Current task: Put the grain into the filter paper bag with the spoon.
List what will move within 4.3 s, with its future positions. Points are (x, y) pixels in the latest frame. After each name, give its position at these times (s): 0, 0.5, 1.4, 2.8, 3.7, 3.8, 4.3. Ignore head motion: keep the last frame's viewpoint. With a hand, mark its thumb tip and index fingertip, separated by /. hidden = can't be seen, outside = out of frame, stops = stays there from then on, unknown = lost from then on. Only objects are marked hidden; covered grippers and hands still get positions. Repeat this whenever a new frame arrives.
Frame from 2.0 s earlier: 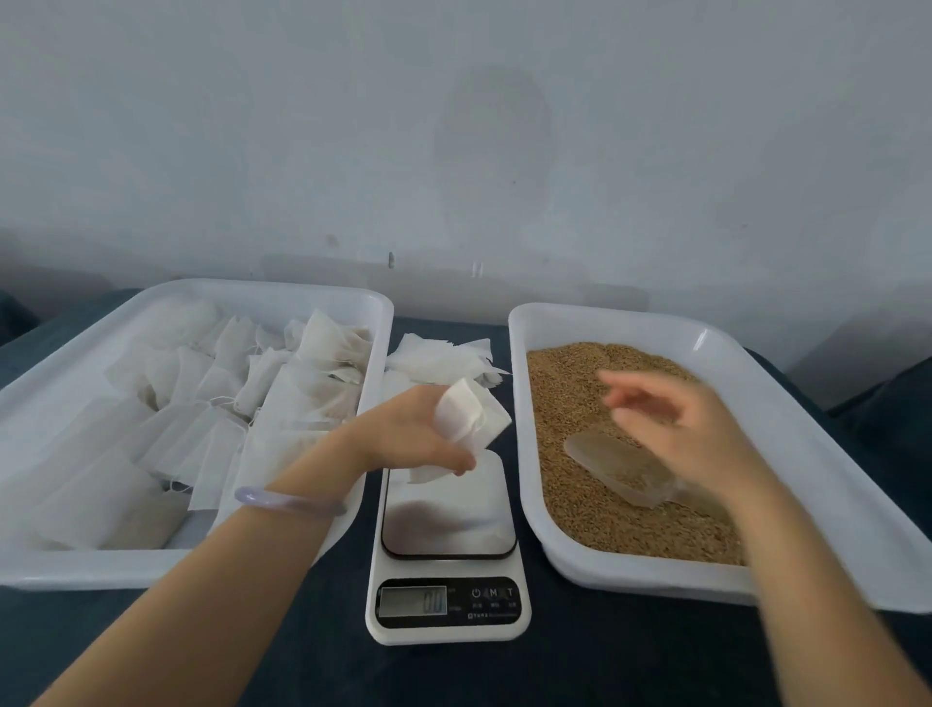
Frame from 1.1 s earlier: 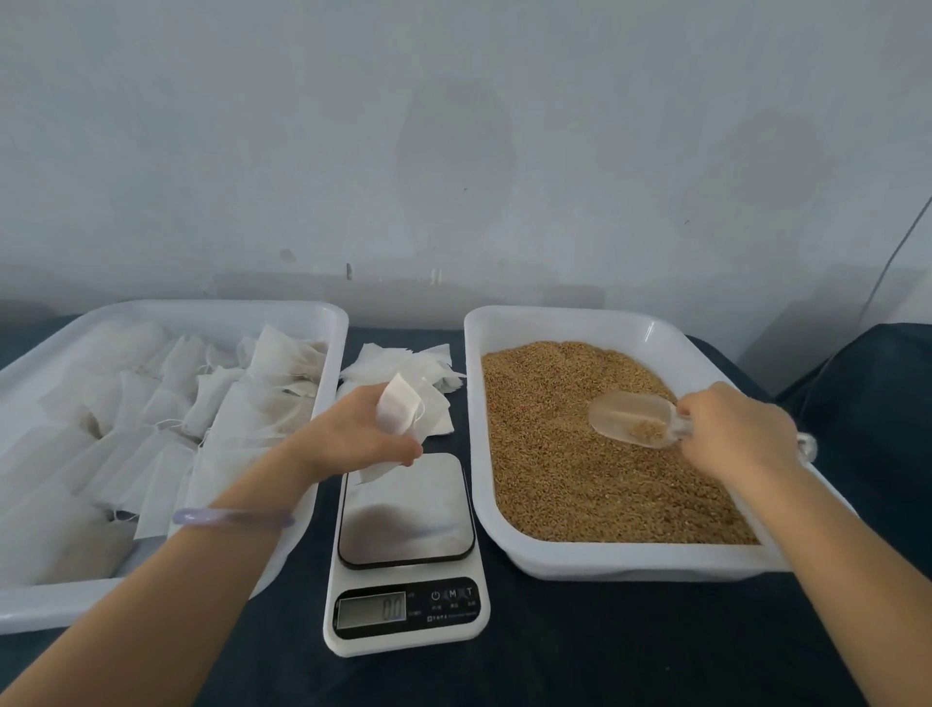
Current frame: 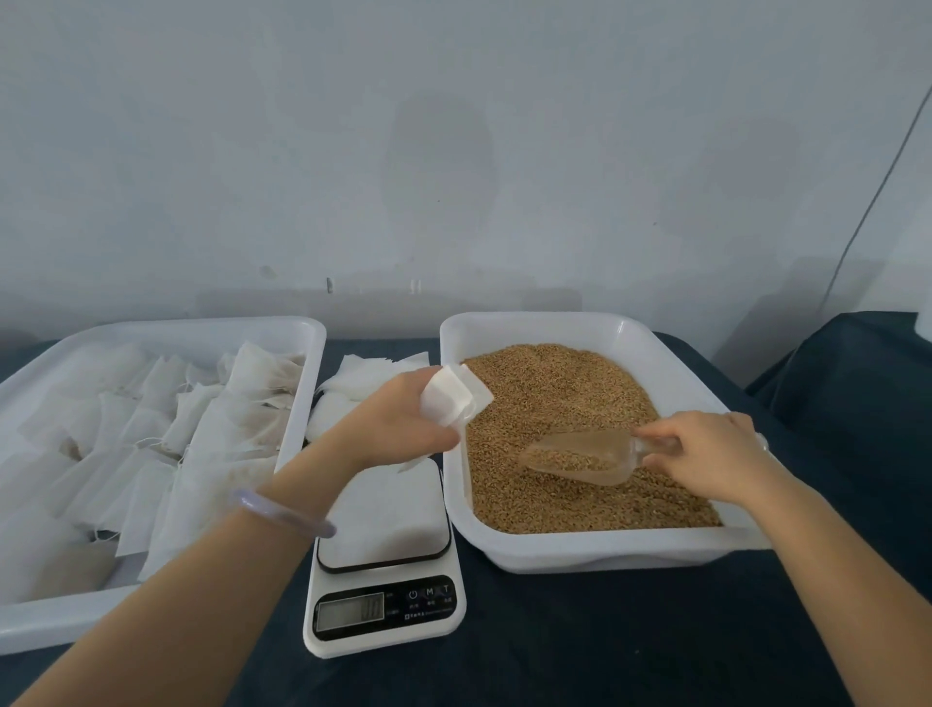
clear plastic scoop: (615, 456) (639, 390) (634, 383) (649, 417) (631, 381) (633, 381) (625, 378)
white drawstring filter paper bag: (451, 402) (497, 401) (532, 424) (503, 409) (516, 418) (517, 418) (526, 433)
left hand: (458, 433)/(468, 399) (503, 431)/(508, 398) (570, 457)/(529, 422) (534, 420)/(507, 395) (534, 433)/(514, 400) (535, 433)/(514, 399) (552, 447)/(520, 413)
right hand: (637, 447)/(626, 417) (668, 402)/(650, 372) (659, 360)/(636, 335) (670, 406)/(655, 386) (661, 392)/(646, 361) (668, 387)/(647, 358) (658, 359)/(632, 334)

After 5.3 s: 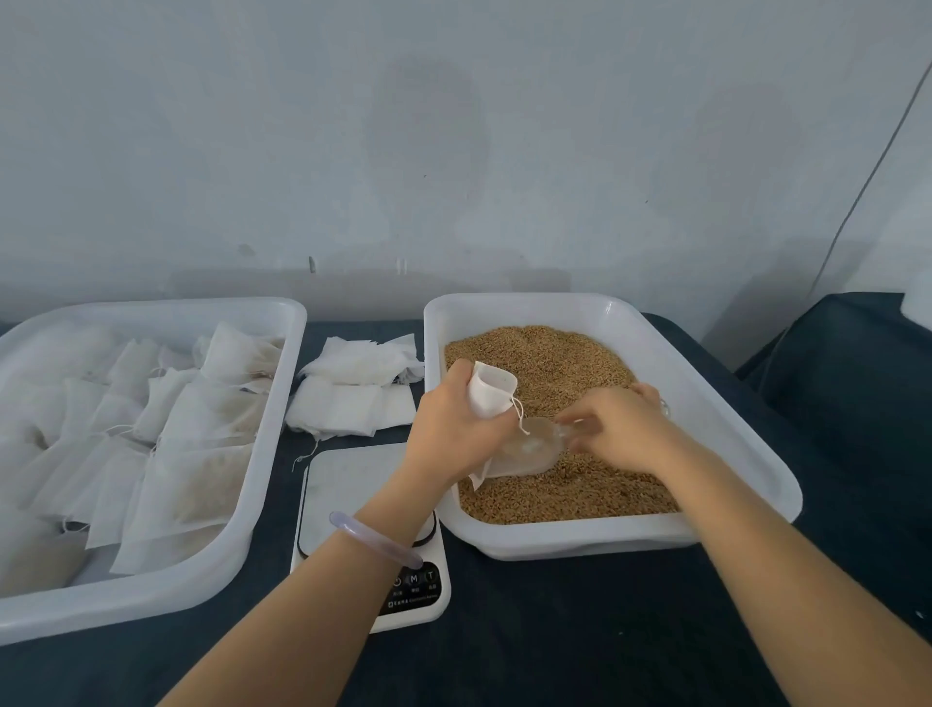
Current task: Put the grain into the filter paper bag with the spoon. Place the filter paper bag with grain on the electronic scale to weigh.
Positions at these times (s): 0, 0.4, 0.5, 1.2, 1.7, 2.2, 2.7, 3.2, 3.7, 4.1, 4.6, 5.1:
clear plastic scoop: (548, 442) (615, 357) (611, 348) (599, 325) (559, 456) stops
white drawstring filter paper bag: (491, 401) (497, 407) (501, 408) (501, 408) (485, 416) (370, 406) (358, 461) (364, 482) (359, 473) stops
left hand: (514, 408)/(488, 398) (518, 418)/(494, 404) (519, 419)/(493, 405) (524, 417)/(495, 398) (494, 382)/(517, 410) (373, 310)/(387, 398) (361, 452)/(344, 452) (358, 455)/(352, 457) (347, 451)/(355, 456) (346, 463)/(345, 470) (360, 478)/(379, 418) (349, 455)/(373, 385)
right hand: (562, 437)/(551, 412) (649, 366)/(632, 332) (651, 351)/(630, 318) (638, 308)/(611, 284) (571, 471)/(564, 429) (361, 433)/(374, 399) (380, 454)/(380, 455) (358, 464)/(390, 470) (345, 461)/(389, 470) (337, 459)/(388, 477) (354, 480)/(372, 458) (351, 470)/(346, 416)

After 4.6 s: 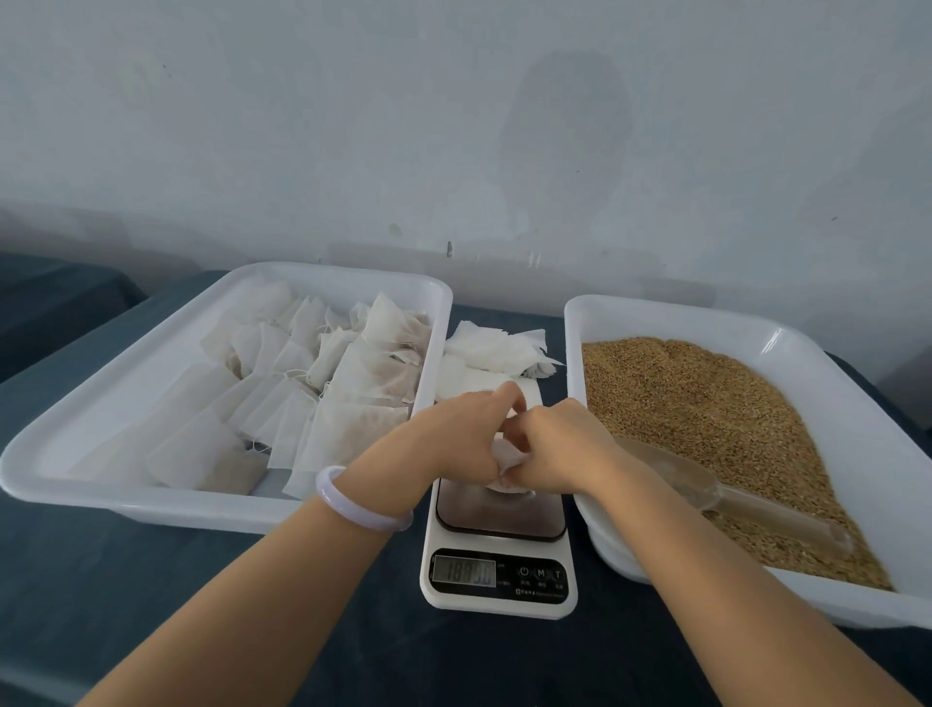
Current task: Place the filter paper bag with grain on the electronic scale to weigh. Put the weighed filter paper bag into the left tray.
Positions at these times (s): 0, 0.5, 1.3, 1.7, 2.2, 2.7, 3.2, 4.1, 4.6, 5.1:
white drawstring filter paper bag: (507, 462) (507, 461) (511, 462) (513, 462) (498, 440) (310, 428) (253, 467) (224, 459) stops
left hand: (499, 461)/(521, 407) (493, 437)/(524, 374) (491, 434)/(525, 383) (488, 426)/(526, 381) (518, 446)/(503, 431) (302, 420)/(293, 419) (267, 463)/(262, 448) (360, 349)/(352, 349) (472, 413)/(476, 416) (467, 412)/(475, 417)
right hand: (492, 462)/(511, 445) (496, 452)/(493, 399) (494, 449)/(493, 410) (492, 462)/(497, 421) (499, 422)/(503, 422) (481, 419)/(485, 405) (263, 458)/(282, 461) (405, 373)/(394, 368) (501, 405)/(500, 404) (498, 397)/(495, 397)

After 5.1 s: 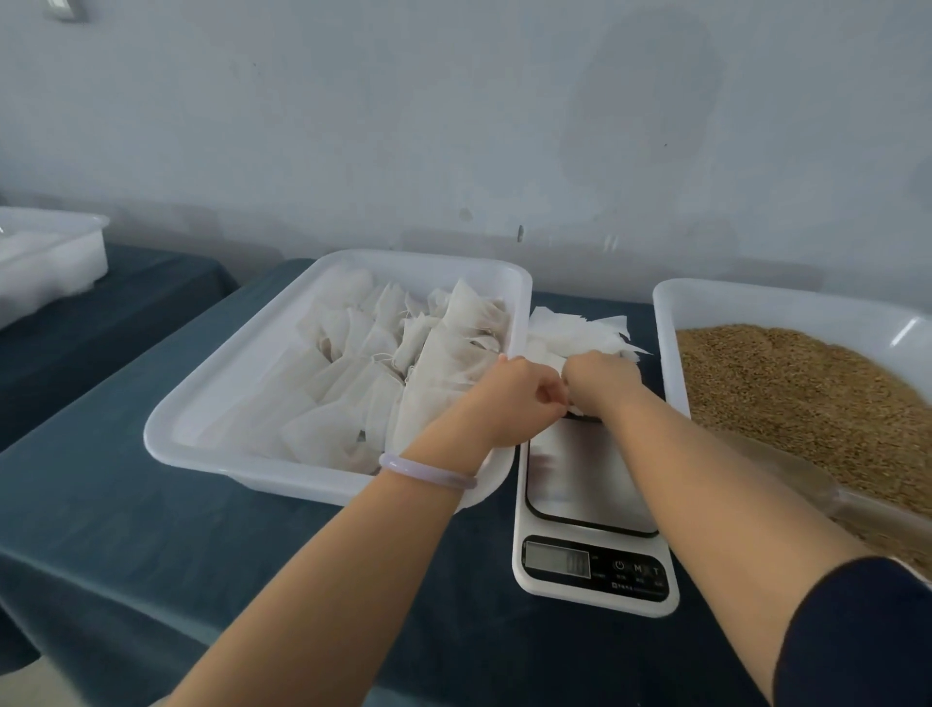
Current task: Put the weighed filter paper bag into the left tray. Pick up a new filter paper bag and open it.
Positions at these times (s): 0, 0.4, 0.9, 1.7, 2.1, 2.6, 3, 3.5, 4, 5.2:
white drawstring filter paper bag: (559, 379) (575, 382) (640, 369) (634, 410) (638, 417) (632, 423) (639, 426) (637, 423) (628, 433) (640, 435)
left hand: (557, 400)/(564, 406) (554, 398)/(561, 406) (626, 380)/(594, 320) (615, 407)/(604, 410) (617, 415)/(604, 421) (626, 412)/(587, 404) (624, 409)/(619, 401) (612, 441)/(612, 391) (626, 456)/(628, 443) (608, 477)/(632, 448)
right hand: (580, 385)/(576, 385) (585, 352)/(579, 359) (646, 357)/(634, 383) (645, 397)/(648, 358) (648, 403)/(641, 378) (638, 416)/(658, 414) (626, 441)/(643, 455) (649, 457)/(617, 440) (616, 472)/(622, 466) (640, 469)/(611, 438)

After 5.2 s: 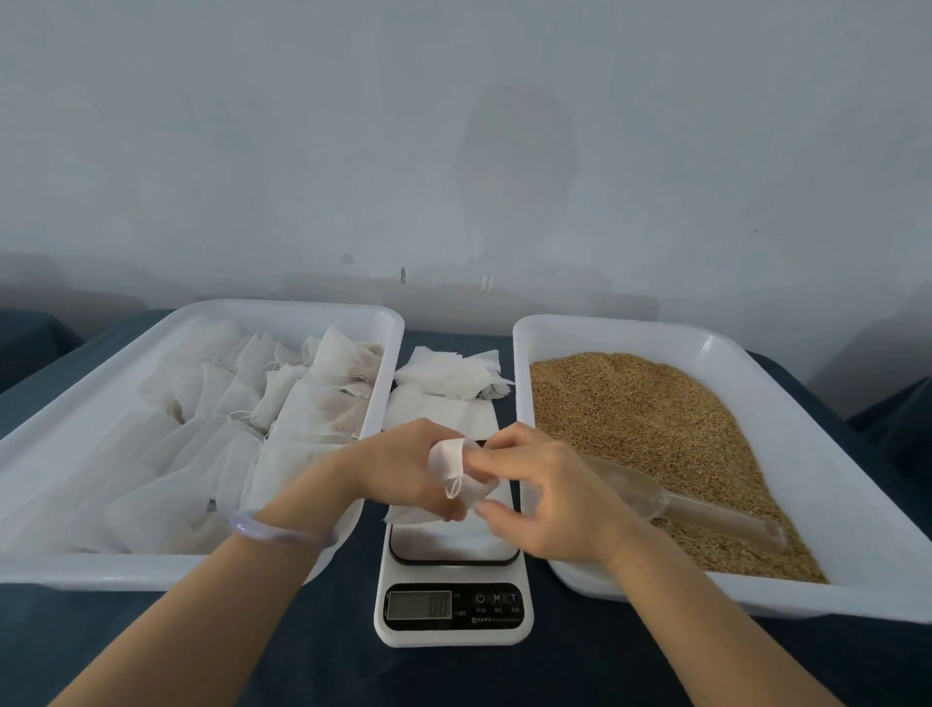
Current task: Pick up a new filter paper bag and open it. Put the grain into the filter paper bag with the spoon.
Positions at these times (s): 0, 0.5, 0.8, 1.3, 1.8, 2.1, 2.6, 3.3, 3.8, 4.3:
clear plastic scoop: (648, 497) (640, 494) (673, 431) (586, 406) (645, 430) (693, 447) (734, 437) (750, 437) (762, 447) (738, 430)
white drawstring filter paper bag: (449, 474) (440, 458) (439, 453) (437, 450) (435, 446) (472, 425) (575, 423) (613, 446) (621, 462) (623, 472)
left hand: (462, 511)/(476, 481) (463, 490)/(469, 477) (475, 480)/(475, 460) (477, 473)/(467, 456) (478, 470)/(467, 453) (520, 444)/(513, 425) (603, 452)/(580, 424) (664, 483)/(630, 446) (664, 482)/(658, 453) (667, 499)/(633, 444)
right hand: (476, 501)/(450, 475) (650, 522)/(656, 501) (680, 445)/(689, 451) (594, 415)/(601, 429) (680, 426)/(670, 430) (733, 449)/(717, 439) (794, 439)/(761, 405) (806, 422)/(767, 395) (826, 438)/(786, 409) (780, 393)/(736, 372)

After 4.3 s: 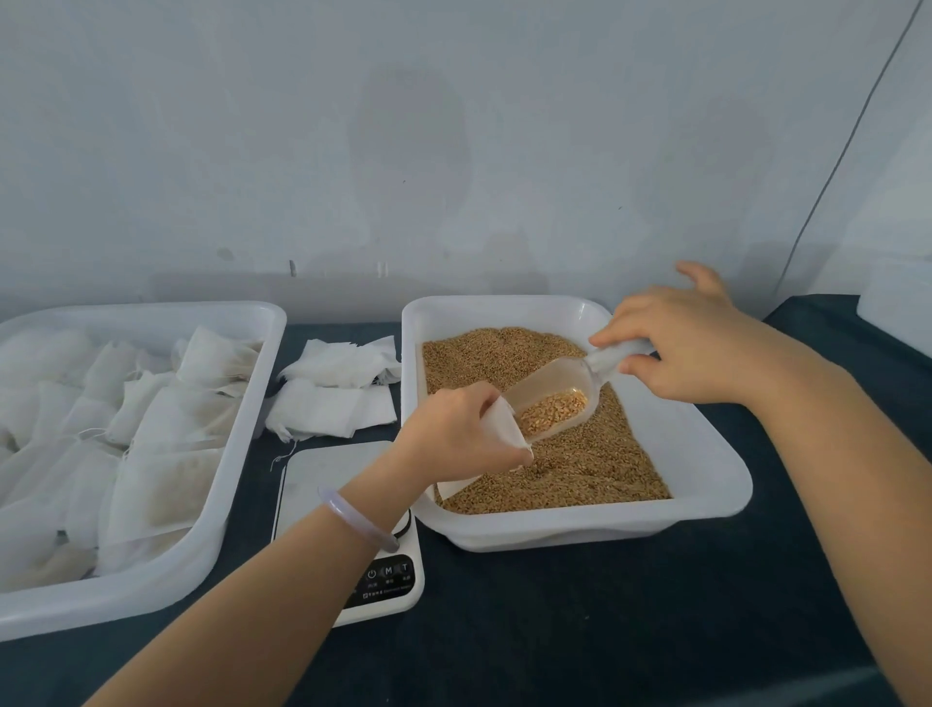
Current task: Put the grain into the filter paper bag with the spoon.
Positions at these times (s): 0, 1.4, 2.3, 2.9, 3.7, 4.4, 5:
clear plastic scoop: (578, 382) (534, 391) (556, 403) (551, 419) (562, 412) (576, 395) (578, 398)
white drawstring filter paper bag: (497, 434) (471, 448) (472, 436) (481, 451) (474, 446) stops
left hand: (533, 452)/(505, 408) (488, 434)/(453, 424) (495, 449)/(462, 379) (464, 417)/(503, 401) (471, 409)/(476, 409) (460, 395)/(474, 405) (462, 403)/(472, 409)
right hand: (612, 346)/(580, 332) (557, 397)/(554, 387) (581, 414)/(576, 390) (574, 426)/(568, 404) (587, 420)/(581, 394) (616, 403)/(605, 380) (616, 387)/(602, 371)

